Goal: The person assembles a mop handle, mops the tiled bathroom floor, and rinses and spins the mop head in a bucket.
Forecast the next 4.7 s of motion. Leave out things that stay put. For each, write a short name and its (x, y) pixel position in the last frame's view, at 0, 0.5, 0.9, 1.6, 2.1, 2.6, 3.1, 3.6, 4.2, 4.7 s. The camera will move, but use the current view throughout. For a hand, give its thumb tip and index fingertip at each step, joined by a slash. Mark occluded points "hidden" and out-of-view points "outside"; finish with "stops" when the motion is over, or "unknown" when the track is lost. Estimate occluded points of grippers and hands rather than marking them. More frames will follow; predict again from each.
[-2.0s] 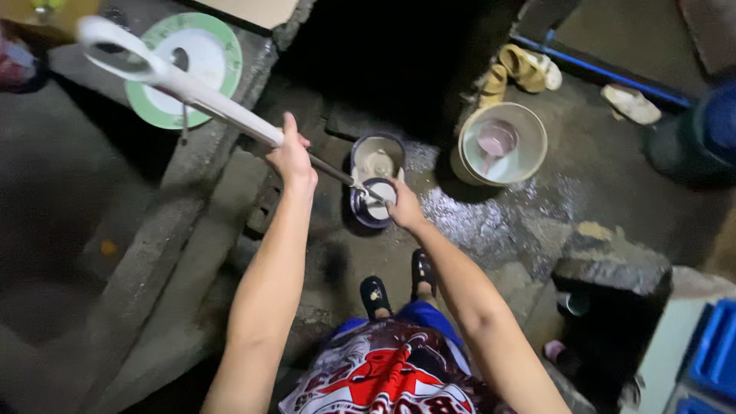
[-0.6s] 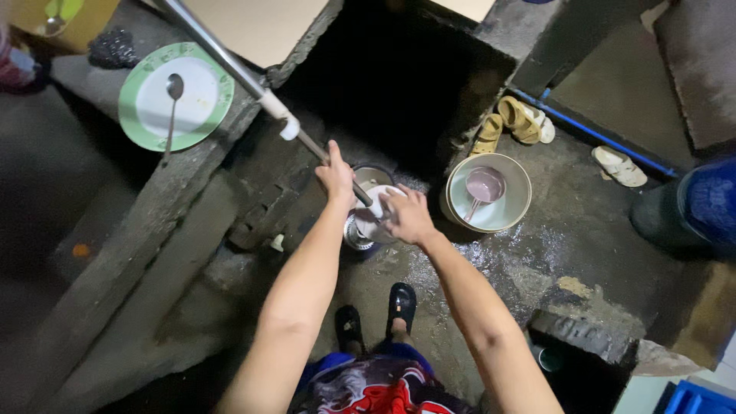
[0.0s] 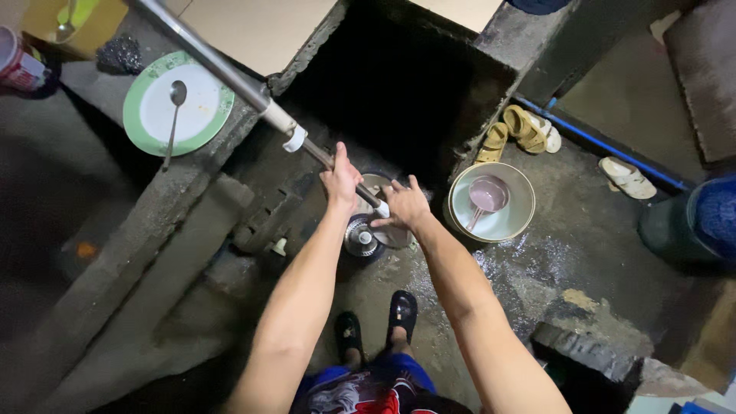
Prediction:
spin mop with white and steel handle: (289, 129) (285, 144) (309, 118) (310, 161) (297, 189) (303, 190) (331, 220) (331, 226) (333, 251) (329, 194)
left hand: (339, 144)/(345, 170) (335, 156)/(339, 177) (365, 180)/(369, 188) (323, 129)/(306, 120) (290, 144)/(285, 169) (310, 168)/(303, 186) (346, 213)/(342, 215) (351, 206)/(345, 211) (349, 240)/(347, 238) (357, 193)/(349, 182)
right hand: (372, 228)/(386, 185) (380, 230)/(378, 185) (247, 104)/(268, 45) (315, 184)/(305, 176) (292, 199)/(293, 191) (304, 211)/(302, 200) (324, 225)/(327, 205) (333, 231)/(328, 213) (340, 241)/(327, 218) (303, 187)/(308, 163)

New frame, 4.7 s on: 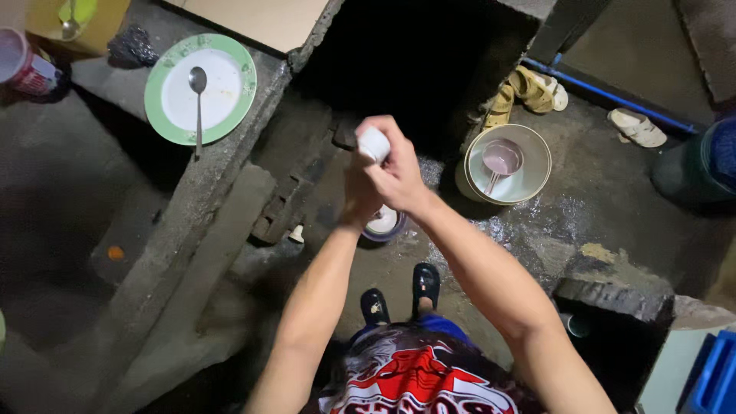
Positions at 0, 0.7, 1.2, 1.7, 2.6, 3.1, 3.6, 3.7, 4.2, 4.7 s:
spin mop with white and steel handle: (373, 167) (364, 206) (354, 198) (362, 199) (357, 181) (368, 214) (375, 219) (376, 221) (372, 233) (393, 163)
left hand: (393, 165)/(383, 156) (376, 199)/(370, 195) (336, 190)/(352, 183) (373, 199)/(372, 194) (369, 181)/(368, 158) (389, 212)/(384, 199) (392, 218)/(384, 212) (390, 219)/(380, 215) (386, 225)/(378, 225) (427, 125)/(411, 148)
right hand: (359, 157)/(362, 133) (343, 205)/(353, 201) (336, 191)/(337, 181) (334, 194)/(345, 194) (326, 167)/(346, 174) (357, 216)/(360, 213) (360, 221)/(366, 217) (357, 222)/(365, 219) (361, 241)/(363, 230) (378, 203)/(395, 177)

